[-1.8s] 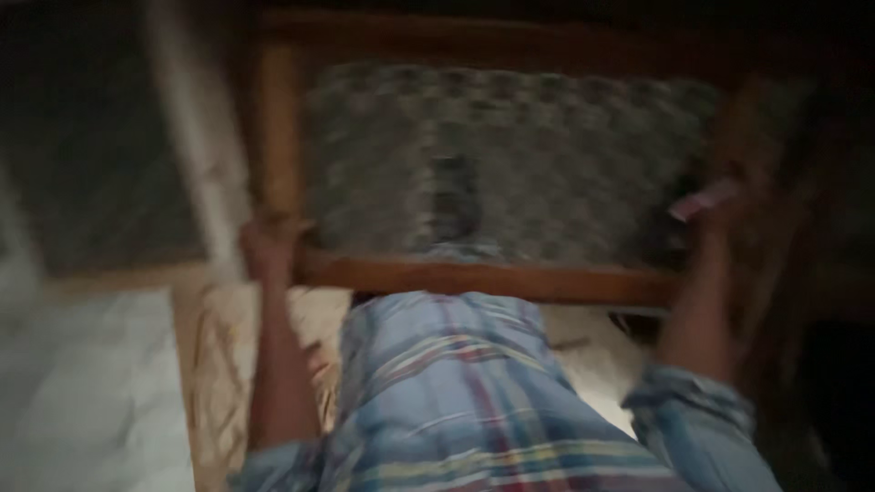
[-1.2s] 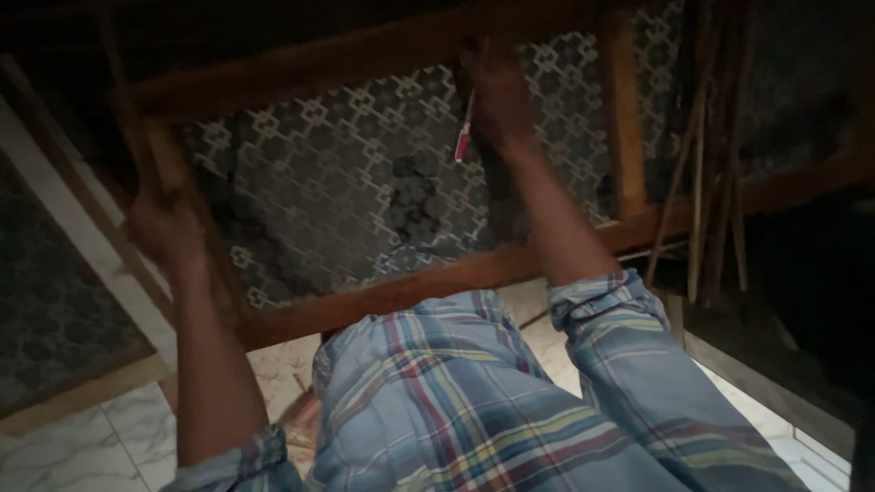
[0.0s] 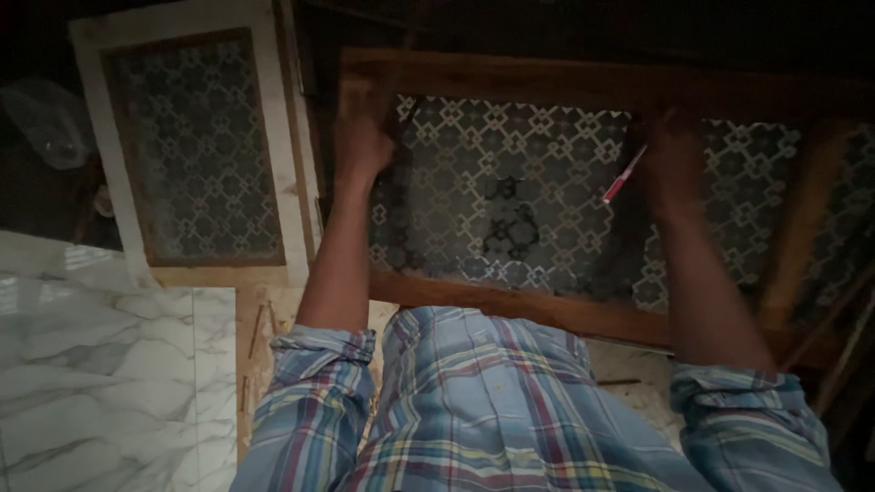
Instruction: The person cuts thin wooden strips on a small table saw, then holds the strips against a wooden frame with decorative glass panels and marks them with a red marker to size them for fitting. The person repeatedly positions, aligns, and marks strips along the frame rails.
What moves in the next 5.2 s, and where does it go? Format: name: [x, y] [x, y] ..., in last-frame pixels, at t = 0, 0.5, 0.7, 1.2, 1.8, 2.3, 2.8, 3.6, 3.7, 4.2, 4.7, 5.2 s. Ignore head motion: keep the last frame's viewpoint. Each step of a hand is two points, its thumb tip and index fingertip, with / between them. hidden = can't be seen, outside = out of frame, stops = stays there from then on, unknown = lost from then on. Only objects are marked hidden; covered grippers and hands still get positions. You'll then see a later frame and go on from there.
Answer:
red marker pen: [623, 175] [609, 185] [617, 182] [610, 197] [624, 179] [596, 185] [589, 172] [602, 170] [602, 168] [614, 158] [518, 105] [402, 53]
thin wooden strip: [392, 85] hidden hidden hidden [373, 84] hidden hidden hidden [404, 77] [411, 68] [392, 51] [248, 128]
thin wooden strip: hidden hidden hidden hidden hidden hidden hidden hidden hidden [397, 12] [397, 12] outside
left hand: [374, 134]/[384, 79] [371, 130]/[373, 96] [366, 146]/[380, 98] [365, 122]/[364, 90] [363, 132]/[343, 80] [361, 127]/[362, 84] [367, 135]/[374, 91] [386, 124]/[395, 88] [392, 122]/[400, 85] [395, 100]/[384, 65] [370, 111]/[374, 75] [269, 169]/[280, 152]
right hand: [639, 134]/[639, 112] [634, 146]/[636, 128] [635, 138]/[642, 113] [638, 147]/[649, 131] [639, 133]/[654, 107] [617, 162]/[630, 131] [611, 127]/[633, 107] [621, 129]/[640, 108] [613, 146]/[637, 111] [621, 117]/[635, 120] [513, 72]/[517, 45] [388, 70]/[390, 1]

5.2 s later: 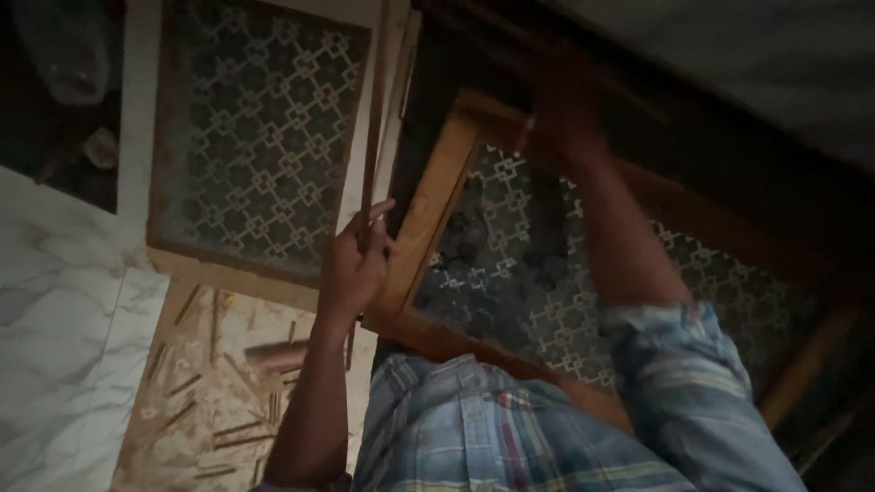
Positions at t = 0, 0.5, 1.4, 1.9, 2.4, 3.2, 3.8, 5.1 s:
red marker pen: [526, 133] [657, 311] [711, 351] [692, 260] [704, 279] [650, 353] [605, 275] [652, 277]
thin wooden strip: [372, 171] [494, 162] [420, 198] [421, 204] [418, 207] [369, 209] [365, 148] [403, 220]
thin wooden strip: [499, 55] [572, 124] [558, 209] [540, 197] [533, 192] [564, 207] [563, 199] [638, 222]
left hand: [386, 222]/[391, 201] [453, 245]/[439, 224] [463, 164]/[452, 152] [457, 150]/[451, 152] [447, 145]/[440, 145] [410, 137]/[400, 144] [385, 160]/[371, 146] [462, 187]/[431, 160]
right hand: [507, 143]/[534, 81] [677, 285]/[701, 261] [731, 316]/[722, 309] [719, 210]/[714, 206] [725, 266]/[740, 238] [677, 324]/[671, 312] [623, 247]/[622, 225] [668, 257]/[678, 233]

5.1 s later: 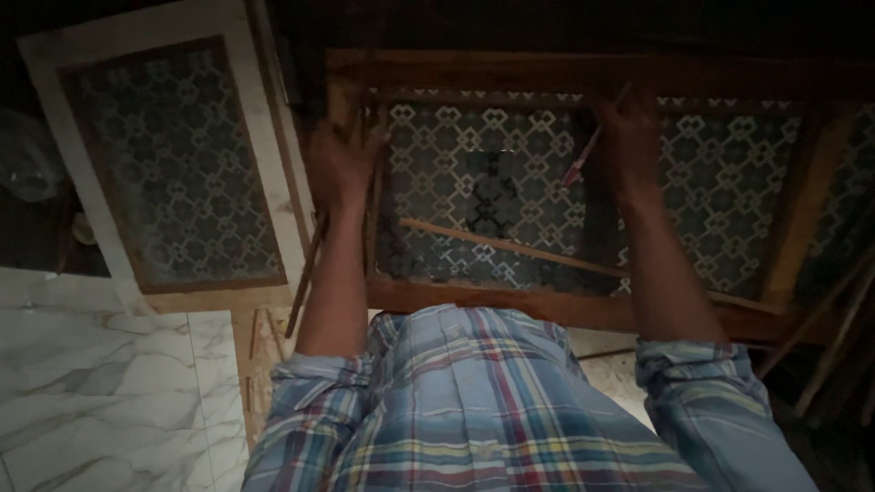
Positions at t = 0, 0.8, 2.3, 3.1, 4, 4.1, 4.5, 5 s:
red marker pen: [585, 153] [578, 151] [587, 152] [589, 142] [595, 137] [593, 137] [596, 123] [596, 62]
thin wooden strip: [332, 191] [338, 146] [330, 127] [332, 123] [336, 125] [335, 115] [336, 97] [342, 108]
thin wooden strip: [574, 105] [570, 100] [564, 104] [574, 101] [562, 95] [565, 92] [550, 92] outside
left hand: [374, 139]/[335, 126] [379, 151]/[340, 142] [370, 152]/[336, 149] [371, 150]/[338, 151] [373, 147]/[343, 135] [373, 144]/[345, 133] [370, 140]/[342, 138] [370, 132]/[345, 130]
right hand: [595, 127]/[591, 97] [591, 119]/[588, 96] [600, 112]/[596, 97] [599, 108]/[595, 109] [614, 87]/[607, 80] [604, 95]/[604, 79] [602, 93]/[608, 70] [611, 16]/outside

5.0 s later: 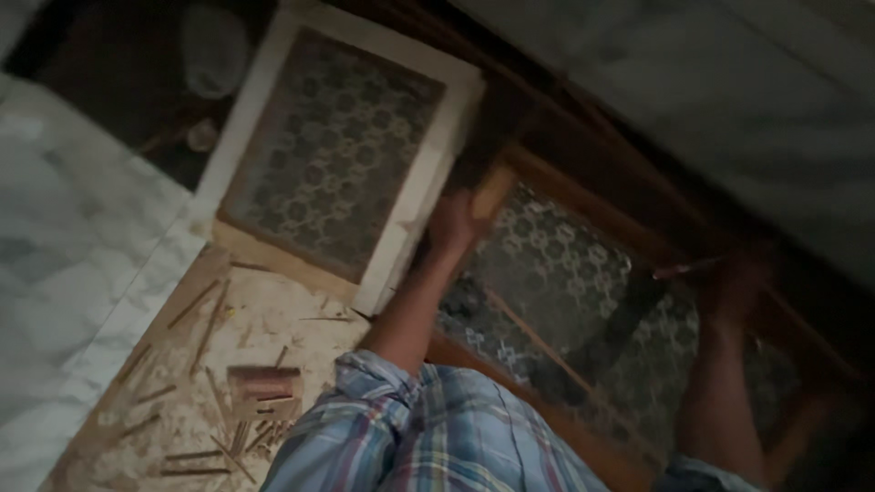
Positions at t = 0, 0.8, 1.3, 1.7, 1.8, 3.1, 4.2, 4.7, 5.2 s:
red marker pen: [686, 267] [588, 387] [569, 409] [591, 340] [602, 335] [617, 307] [601, 283] [560, 306] [485, 382]
thin wooden strip: [485, 184] [458, 190] [408, 177] [474, 244] [481, 246] [425, 268] [368, 281] [378, 304] [331, 388]
thin wooden strip: [574, 379] [592, 384] [608, 395] [626, 313] [642, 316] [654, 283] [646, 281] hidden hidden
left hand: [496, 214]/[473, 200] [477, 214]/[458, 196] [426, 208]/[408, 209] [463, 297]/[442, 271] [461, 300]/[442, 271] [442, 303]/[417, 290] [400, 293]/[381, 288] [385, 346]/[365, 344] [341, 427]/[325, 435]
right hand: [715, 245]/[727, 234] [591, 375]/[603, 360] [578, 389]/[580, 372] [602, 318]/[607, 308] [615, 318]/[625, 309] [640, 290]/[642, 282] [630, 258]/[640, 249] [572, 282]/[563, 291] [486, 346]/[480, 351]

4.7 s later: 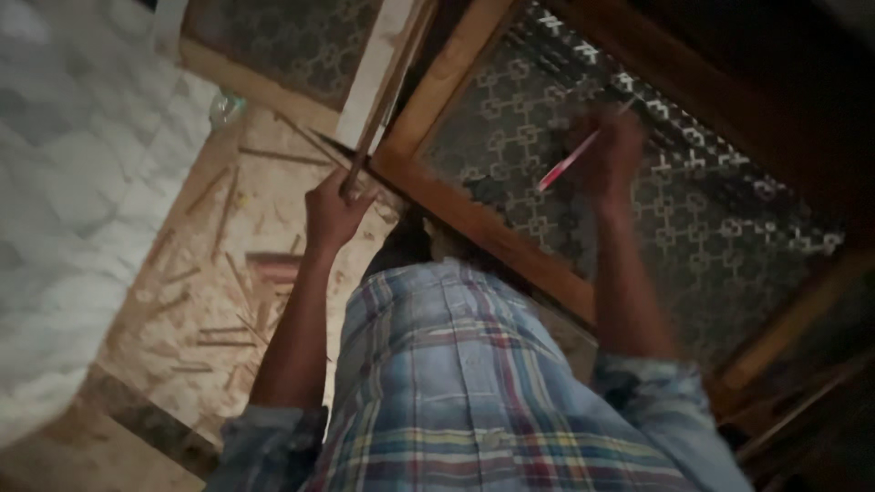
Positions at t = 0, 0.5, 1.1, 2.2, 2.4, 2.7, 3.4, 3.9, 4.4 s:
red marker pen: [581, 148] [489, 244] [384, 327] [674, 344] [665, 333] [673, 390] [640, 311] [632, 276] [611, 254]
thin wooden strip: [366, 144] [320, 247] [279, 325] [427, 268] [437, 259] [475, 227] [478, 213] [448, 221] [444, 201]
bundle of wooden strips: [807, 403] hidden hidden [741, 357] [736, 341] [753, 382] [667, 231] [670, 184] [629, 169]
small dark tape measure: hidden hidden hidden [423, 258] [438, 247] [475, 229] hidden hidden hidden
left hand: [375, 192]/[354, 191] [335, 283]/[320, 292] [291, 332]/[286, 326] [440, 272]/[430, 254] [460, 260]/[447, 241] [485, 225]/[478, 213] [511, 220]/[516, 208] [472, 201]/[468, 195] [458, 185]/[446, 182]
right hand: [599, 114]/[587, 129] [493, 204]/[486, 212] [406, 285]/[392, 278] [674, 335]/[752, 378] [667, 339]/[714, 355] [690, 381]/[728, 374] [639, 296]/[673, 262] [643, 256]/[679, 219] [622, 236]/[648, 203]

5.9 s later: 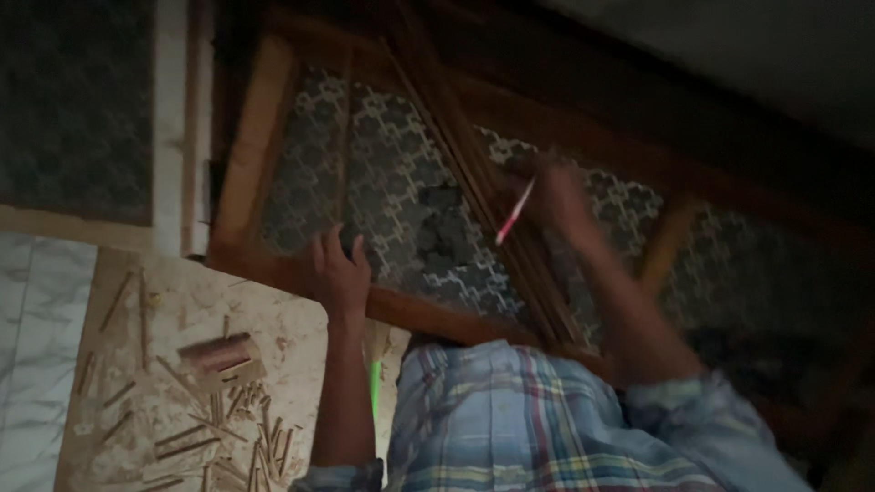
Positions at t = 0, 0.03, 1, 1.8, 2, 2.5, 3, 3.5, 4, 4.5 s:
red marker pen: [517, 209] [516, 227] [491, 88] [530, 252] [575, 316] [609, 448] [599, 411] [608, 417] [611, 412] [630, 420]
thin wooden strip: [342, 219] [344, 223] [362, 242] stops
thin wooden strip: hidden hidden hidden [518, 193] [570, 245] [639, 370] [624, 344] [627, 353] [627, 353] [643, 359]
small dark tape measure: [347, 242] [352, 243] hidden [425, 294] [476, 294] hidden hidden hidden hidden hidden
left hand: [359, 238]/[341, 226] [362, 240]/[343, 227] [363, 338]/[343, 322] [439, 298]/[427, 282] [488, 297]/[482, 281] [627, 333]/[649, 316] [627, 319]/[653, 294] [631, 310]/[653, 286] [630, 307]/[665, 283] [631, 332]/[682, 288]
right hand: [508, 183]/[516, 164] [508, 202]/[518, 183] [490, 62]/[491, 43] [534, 228]/[528, 227] [580, 277]/[566, 265] [616, 427]/[629, 421] [601, 396]/[615, 392] [614, 402]/[624, 396] [610, 399]/[625, 392] [635, 404]/[647, 399]

